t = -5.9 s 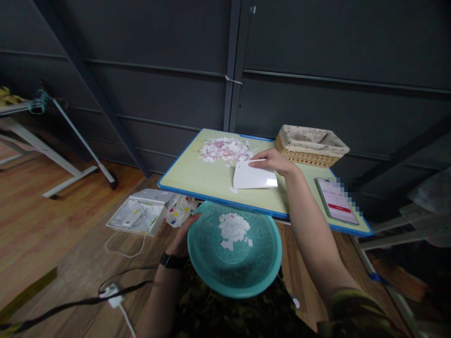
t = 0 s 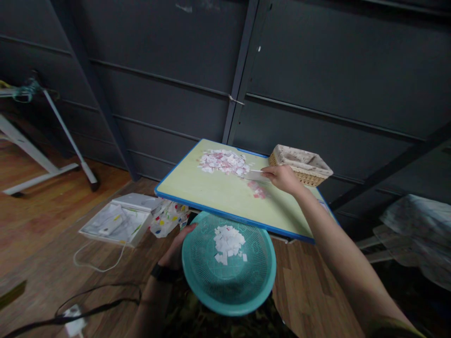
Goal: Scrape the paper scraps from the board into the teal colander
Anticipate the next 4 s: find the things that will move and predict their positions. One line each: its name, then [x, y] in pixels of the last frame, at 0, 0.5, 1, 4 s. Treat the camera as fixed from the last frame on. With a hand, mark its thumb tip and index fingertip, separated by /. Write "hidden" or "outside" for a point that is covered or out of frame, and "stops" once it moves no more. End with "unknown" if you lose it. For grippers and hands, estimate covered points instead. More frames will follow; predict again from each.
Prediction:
right hand: [264, 173]/[259, 173] [261, 174]/[256, 174] [264, 175]/[259, 176] [276, 182]/[269, 181]

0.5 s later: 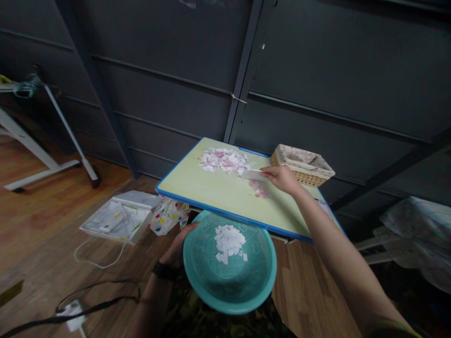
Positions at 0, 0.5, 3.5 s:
white scraper card: [256, 175] [258, 177] [264, 182]
right hand: [263, 174]/[258, 173] [265, 175]/[261, 175] [278, 182]/[271, 181]

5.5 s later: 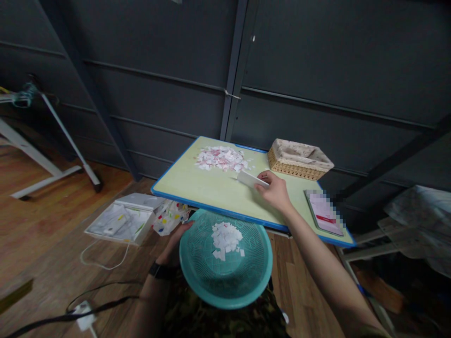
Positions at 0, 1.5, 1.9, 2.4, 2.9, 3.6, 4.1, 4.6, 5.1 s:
white scraper card: [252, 180] [259, 172] [258, 172] [251, 175] [250, 176] [256, 171] [260, 173] [258, 176] [254, 176]
right hand: [255, 185]/[254, 181] [262, 169]/[263, 163] [261, 170]/[261, 163] [254, 175]/[255, 171] [253, 176]/[254, 170] [260, 167]/[263, 161] [264, 169]/[264, 163] [263, 171]/[262, 165] [258, 172]/[258, 165]

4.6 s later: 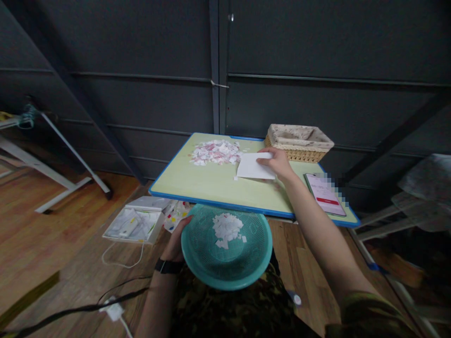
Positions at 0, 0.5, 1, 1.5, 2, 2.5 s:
right hand: [259, 160]/[259, 154] [254, 161]/[254, 154] [254, 161]/[253, 154] [252, 166]/[251, 159] [259, 157]/[261, 151] [260, 161]/[260, 155]

